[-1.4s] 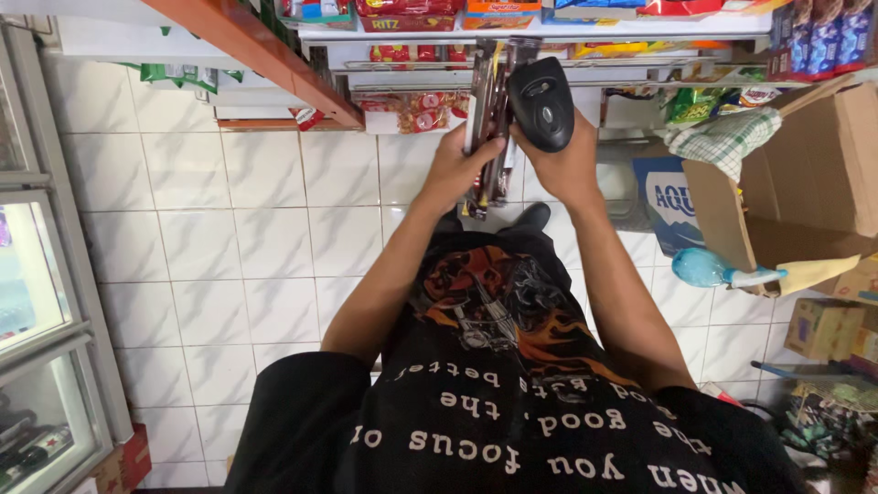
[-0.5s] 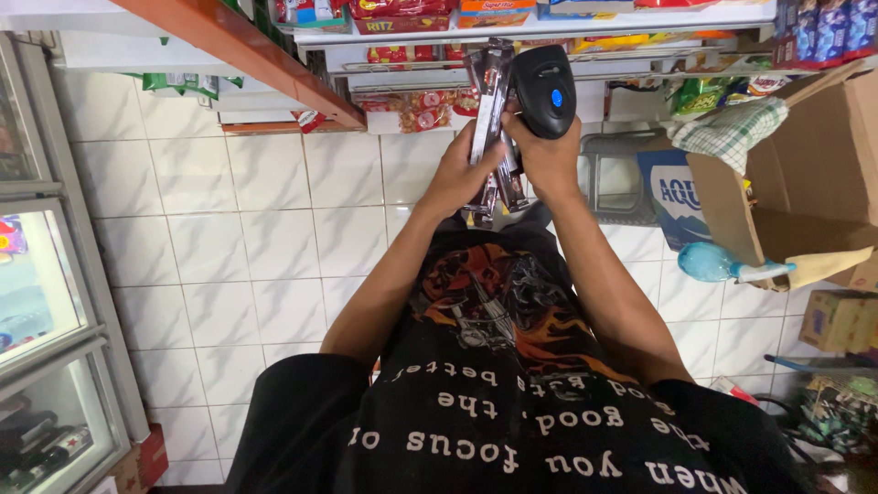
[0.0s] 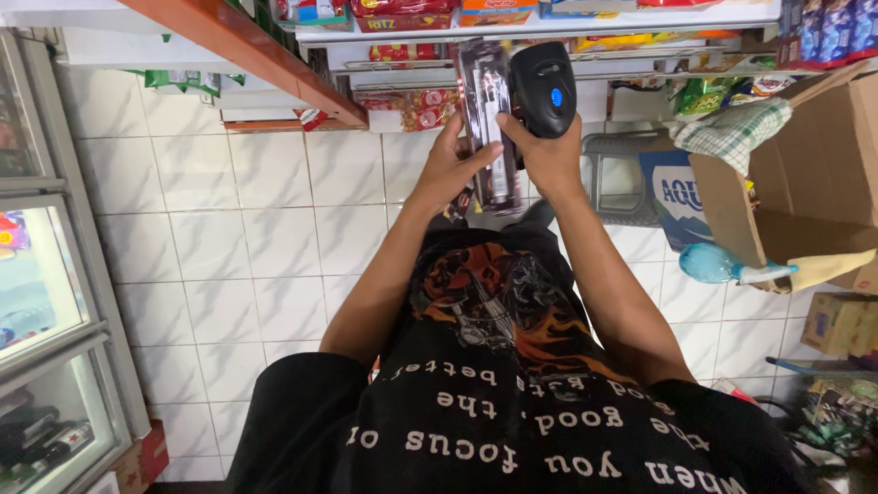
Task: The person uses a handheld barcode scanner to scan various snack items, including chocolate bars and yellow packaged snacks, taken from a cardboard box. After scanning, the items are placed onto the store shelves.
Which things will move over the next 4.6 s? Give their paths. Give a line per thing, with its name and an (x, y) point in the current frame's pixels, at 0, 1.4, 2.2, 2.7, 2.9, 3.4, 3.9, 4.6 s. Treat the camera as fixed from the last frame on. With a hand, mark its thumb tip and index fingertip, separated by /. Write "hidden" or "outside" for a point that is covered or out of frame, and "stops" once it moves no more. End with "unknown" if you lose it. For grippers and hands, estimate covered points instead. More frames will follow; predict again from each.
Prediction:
black handheld barcode scanner: (543, 89) (496, 124) (590, 78) (826, 128) outside outside outside outside
long brown chocolate bar: (494, 126) (397, 91) (447, 78) (616, 48) (752, 15) outside outside hidden
long brown chocolate bar: hidden (381, 75) (442, 45) outside outside outside outside outside
long brown chocolate bar: hidden (360, 84) (406, 47) outside outside outside outside outside
left hand: (498, 149)/(484, 110) (397, 93)/(404, 88) (457, 86)/(444, 75) (616, 65)/(594, 19) (659, 34)/outside outside outside outside
right hand: (499, 118)/(511, 105) (476, 156)/(484, 155) (532, 110)/(552, 86) (732, 108)/(770, 92) (852, 124)/(875, 120) outside outside outside

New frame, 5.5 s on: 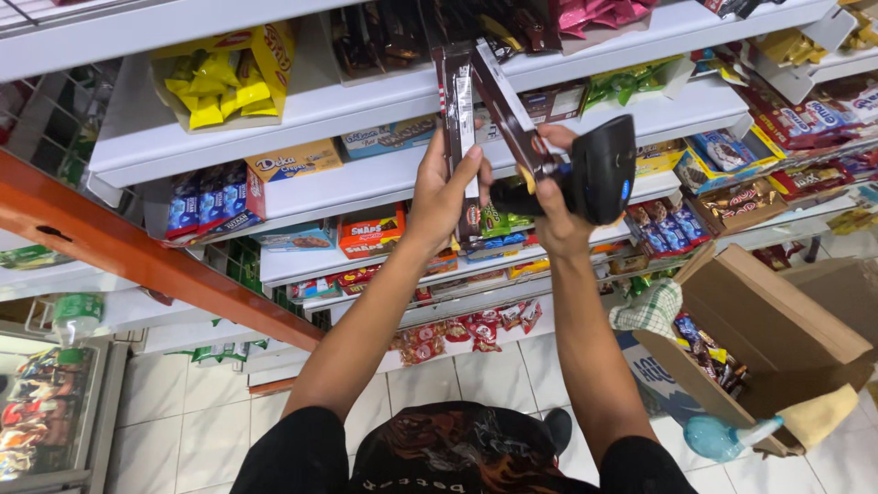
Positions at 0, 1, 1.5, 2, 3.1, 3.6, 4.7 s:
black handheld barcode scanner: (599, 170) (549, 228) (540, 156) (597, 304) (643, 380) (583, 386) (575, 379)
long brown chocolate bar: (461, 134) (486, 118) hidden hidden hidden hidden hidden
left hand: (481, 146)/(480, 120) (468, 116)/(492, 97) (453, 138)/(481, 127) (570, 289)/(573, 282) (587, 374)/(580, 365) (589, 369)/(591, 365) (578, 391)/(590, 370)
right hand: (543, 187)/(558, 140) (494, 200)/(536, 175) (500, 158)/(537, 121) (571, 294)/(585, 294) (625, 378)/(623, 377) (579, 398)/(591, 399) (572, 394)/(583, 383)

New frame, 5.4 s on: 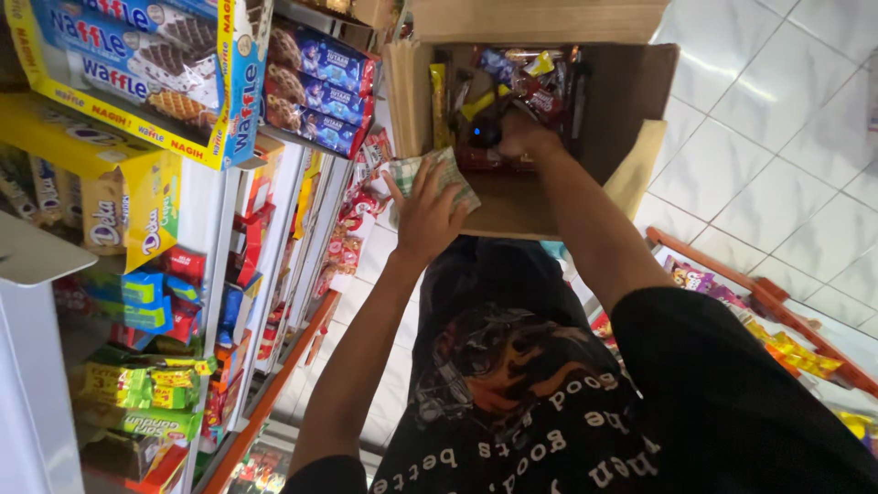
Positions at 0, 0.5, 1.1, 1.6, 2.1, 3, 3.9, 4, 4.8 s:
black handheld barcode scanner: (484, 129) (501, 148) (482, 98) (445, 95) (451, 100) (537, 248) (405, 217) (416, 222) (453, 293)
brown and gold chocolate bar: hidden (446, 133) (418, 127) (410, 116) (423, 124) (428, 218) (324, 297) (319, 303) (352, 277)
brown and gold chocolate bar: hidden hidden hidden hidden hidden (463, 274) (369, 309) (369, 316) (412, 305)
green and white checkered cloth: (434, 184) (434, 184) (434, 184) (434, 184) (434, 184) hidden (390, 261) (393, 265) (407, 302)
left hand: (466, 201)/(457, 190) (485, 186)/(466, 152) (414, 172)/(407, 167) (411, 161)/(405, 155) (425, 172)/(417, 160) (436, 263)/(433, 238) (373, 316)/(367, 305) (370, 321)/(358, 308) (405, 314)/(405, 305)
right hand: (495, 154)/(498, 127) (501, 190)/(490, 152) (467, 122)/(471, 116) (424, 107)/(446, 81) (429, 109)/(433, 99) (512, 280)/(509, 241) (406, 240)/(409, 222) (408, 251)/(411, 239) (426, 313)/(431, 301)

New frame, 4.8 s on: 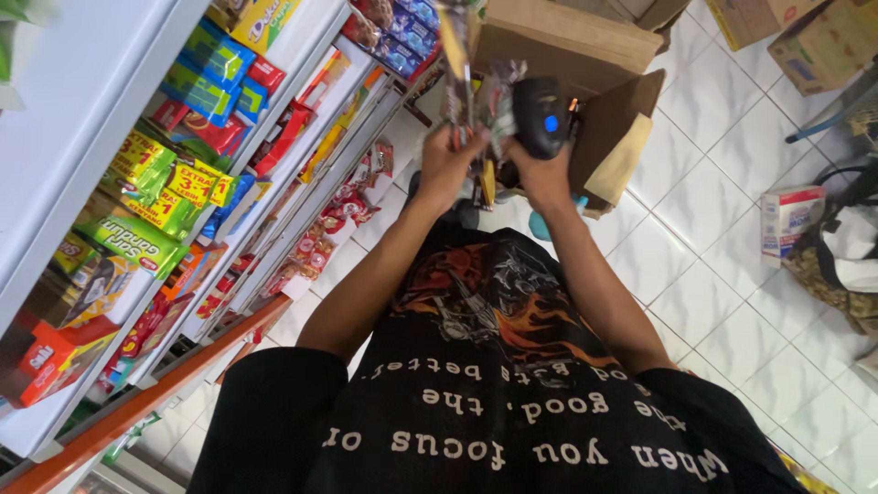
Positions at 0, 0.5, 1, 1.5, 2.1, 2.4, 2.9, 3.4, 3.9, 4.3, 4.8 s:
black handheld barcode scanner: (539, 117) (539, 111) (530, 117) (524, 107) (463, 157) (471, 179) (477, 178) (536, 89) (517, 97) (532, 122) (522, 124)
brown and gold chocolate bar: (457, 75) (441, 90) (429, 84) (456, 75) (496, 71) (468, 69) (490, 84) (379, 122) (377, 108) (408, 111) (417, 107)
brown and gold chocolate bar: (492, 130) (483, 139) (463, 141) hidden hidden hidden hidden (412, 161) (421, 133) (444, 150) (460, 137)
green and white checkered cloth: (501, 107) (504, 105) (490, 114) (483, 122) (474, 104) (486, 104) (481, 117) (461, 128) (458, 131) (429, 123) (429, 123)
left hand: (485, 134)/(480, 139) (468, 133)/(467, 137) (456, 131)/(456, 122) (464, 135)/(462, 126) (472, 168)/(469, 139) (462, 144)/(468, 136) (467, 153)/(476, 152) (404, 161)/(406, 149) (417, 148)/(410, 127) (438, 147)/(437, 135) (455, 152)/(449, 143)
right hand: (502, 142)/(509, 133) (497, 134)/(502, 133) (494, 144)/(501, 135) (488, 139)/(498, 127) (468, 175)/(474, 139) (475, 181)/(467, 132) (478, 174)/(477, 140) (503, 112)/(521, 97) (493, 113)/(497, 105) (507, 136)/(507, 132) (491, 144)/(495, 136)

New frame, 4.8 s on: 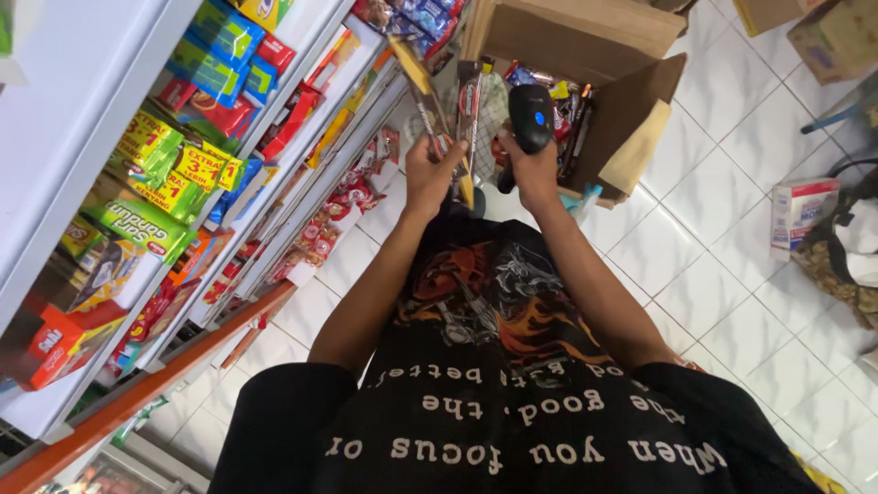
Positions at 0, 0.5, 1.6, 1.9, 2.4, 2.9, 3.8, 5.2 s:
black handheld barcode scanner: (531, 118) (541, 117) (532, 143) (531, 146) (546, 117) (586, 113) (564, 110) (492, 178)
brown and gold chocolate bar: (424, 99) (459, 91) (448, 82) (457, 85) (474, 89) (470, 83) (482, 100) (442, 136)
brown and gold chocolate bar: (468, 130) (495, 135) (477, 123) (483, 126) (498, 136) (533, 143) (516, 141) hidden
left hand: (462, 145)/(456, 136) (472, 143)/(476, 129) (467, 140)/(459, 129) (472, 144)/(467, 130) (493, 149)/(489, 134) (473, 135)/(486, 116) (509, 154)/(490, 107) (454, 209)/(451, 150)
right hand: (499, 138)/(503, 129) (500, 140)/(513, 121) (521, 178)/(536, 150) (525, 179)/(538, 150) (510, 144)/(519, 134) (543, 136)/(559, 115) (522, 136)/(532, 124) (497, 214)/(491, 183)

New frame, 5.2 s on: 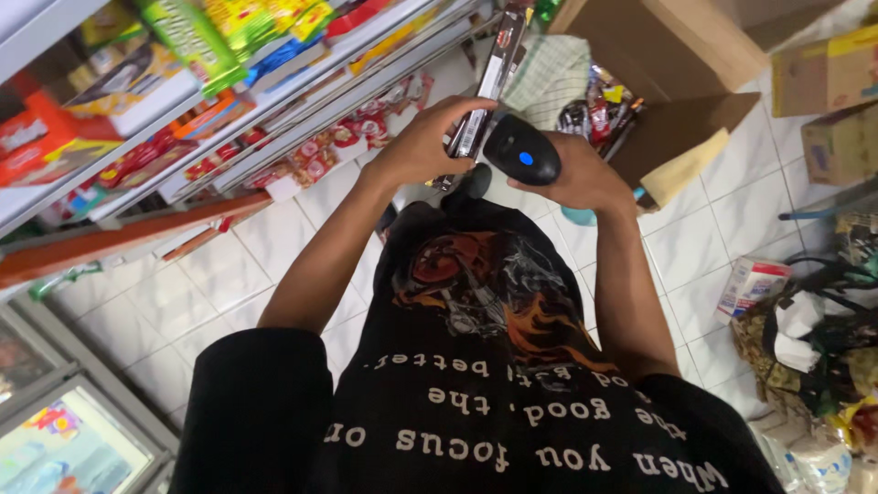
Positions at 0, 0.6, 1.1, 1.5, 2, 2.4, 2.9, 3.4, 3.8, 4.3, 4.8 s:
black handheld barcode scanner: (521, 150) (490, 127) (451, 180) (451, 171) (500, 182) (582, 111) outside outside (670, 0) outside outside
brown and gold chocolate bar: (490, 85) (424, 98) (352, 124) (347, 75) (285, 2) outside hidden hidden hidden hidden hidden
brown and gold chocolate bar: hidden (444, 98) (387, 123) (334, 79) outside outside outside outside outside outside hidden
left hand: (471, 168)/(493, 103) (439, 162)/(434, 116) (396, 159)/(347, 78) (364, 164)/(342, 106) (277, 30)/outside outside outside outside outside unknown
right hand: (513, 188)/(518, 154) (462, 167)/(469, 139) (444, 180)/(445, 156) (420, 153)/(422, 139) (424, 122)/(464, 122) outside/(555, 22) outside outside outside outside unknown

